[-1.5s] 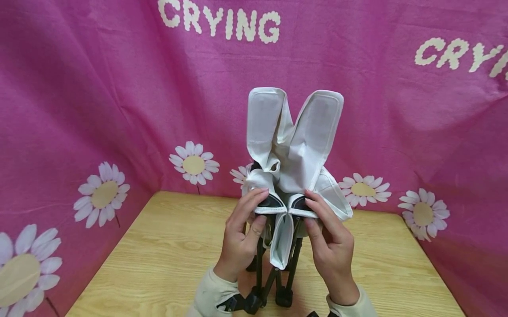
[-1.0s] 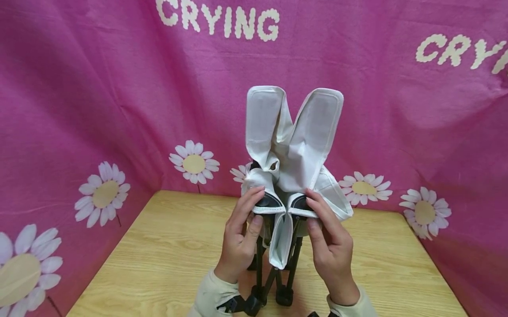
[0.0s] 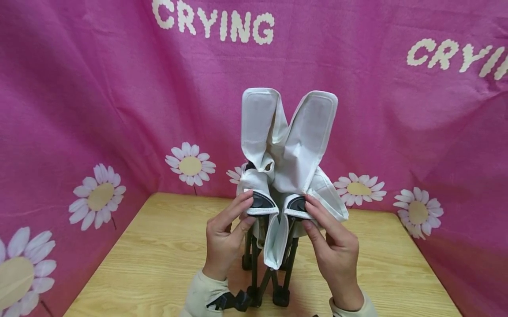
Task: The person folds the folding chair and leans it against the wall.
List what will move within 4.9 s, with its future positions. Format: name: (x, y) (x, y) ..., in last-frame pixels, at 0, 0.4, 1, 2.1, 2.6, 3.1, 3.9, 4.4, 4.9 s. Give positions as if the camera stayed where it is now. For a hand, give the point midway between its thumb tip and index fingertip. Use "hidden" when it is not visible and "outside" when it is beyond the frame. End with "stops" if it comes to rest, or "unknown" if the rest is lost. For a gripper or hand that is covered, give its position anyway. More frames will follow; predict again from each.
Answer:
left hand: (257, 207) (254, 207) (250, 214) (250, 239) (249, 253) (255, 274) (259, 286) stops
right hand: (307, 212) (308, 214) (314, 219) (303, 245) (294, 259) (287, 275) (285, 287) (282, 291) (281, 293)

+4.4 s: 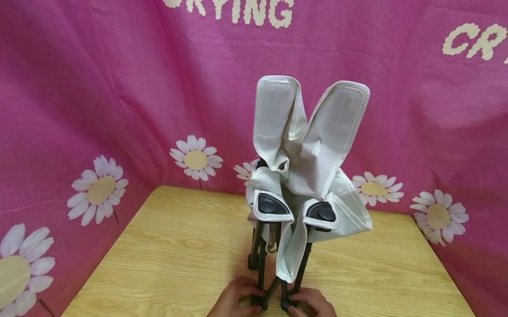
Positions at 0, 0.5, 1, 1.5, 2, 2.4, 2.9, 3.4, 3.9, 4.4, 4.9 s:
white folding chair with black frame: (298, 192) (298, 192) (295, 188) (295, 186) (295, 182) (296, 181) (296, 179) (295, 178) (295, 174) (293, 172) (294, 170)
left hand: (265, 295) (265, 293) (264, 291) (264, 291) (265, 290) (266, 287) (266, 283) (266, 282) (266, 276) (266, 273) (267, 270)
right hand: (290, 296) (289, 298) (288, 294) (291, 293) (291, 290) (292, 287) (292, 283) (292, 283) (291, 277) (291, 274) (291, 269)

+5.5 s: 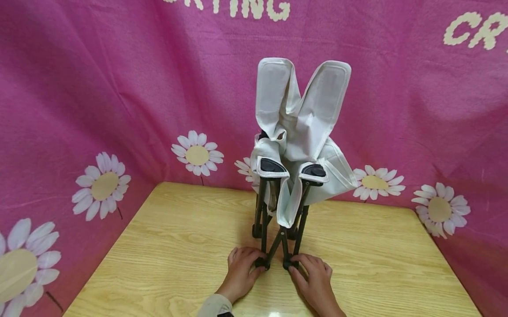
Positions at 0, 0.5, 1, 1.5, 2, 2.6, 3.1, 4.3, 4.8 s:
white folding chair with black frame: (293, 161) (293, 160) (293, 158) (292, 156) (291, 153) (291, 151) (291, 149) (290, 145) (290, 143)
left hand: (269, 260) (268, 258) (269, 255) (269, 251) (270, 248) (270, 244) (270, 241) (271, 233) (271, 231)
right hand: (292, 260) (291, 258) (291, 256) (292, 252) (292, 249) (291, 245) (292, 241) (291, 235) (291, 233)

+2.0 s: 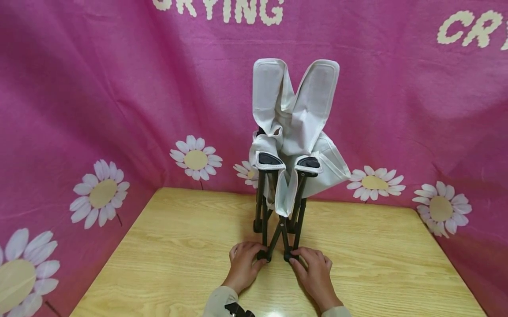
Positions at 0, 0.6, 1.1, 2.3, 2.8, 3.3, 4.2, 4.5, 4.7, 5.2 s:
white folding chair with black frame: (289, 156) (289, 153) (289, 151) (288, 148) (288, 146) (287, 145) (287, 142) stops
left hand: (270, 251) (270, 247) (270, 244) (271, 237) (271, 234) (272, 232) (271, 228) stops
right hand: (292, 253) (292, 248) (292, 244) (292, 238) (292, 235) (292, 233) (291, 229) stops

